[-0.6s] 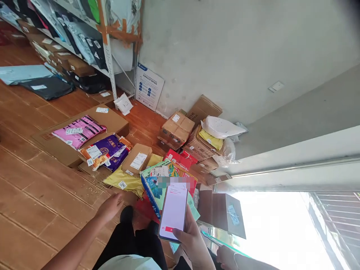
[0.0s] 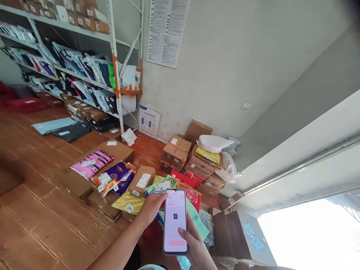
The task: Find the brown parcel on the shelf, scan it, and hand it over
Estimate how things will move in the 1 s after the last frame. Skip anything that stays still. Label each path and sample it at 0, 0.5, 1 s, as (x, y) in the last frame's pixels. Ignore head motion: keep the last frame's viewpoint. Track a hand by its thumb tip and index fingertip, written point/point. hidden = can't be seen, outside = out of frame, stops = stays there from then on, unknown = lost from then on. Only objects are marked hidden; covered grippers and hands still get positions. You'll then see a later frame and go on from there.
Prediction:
smartphone with lit screen: (175, 221) outside outside
left hand: (171, 191)/(172, 205) (174, 251)/(172, 266) outside
right hand: (179, 227)/(178, 207) outside/(177, 259) outside

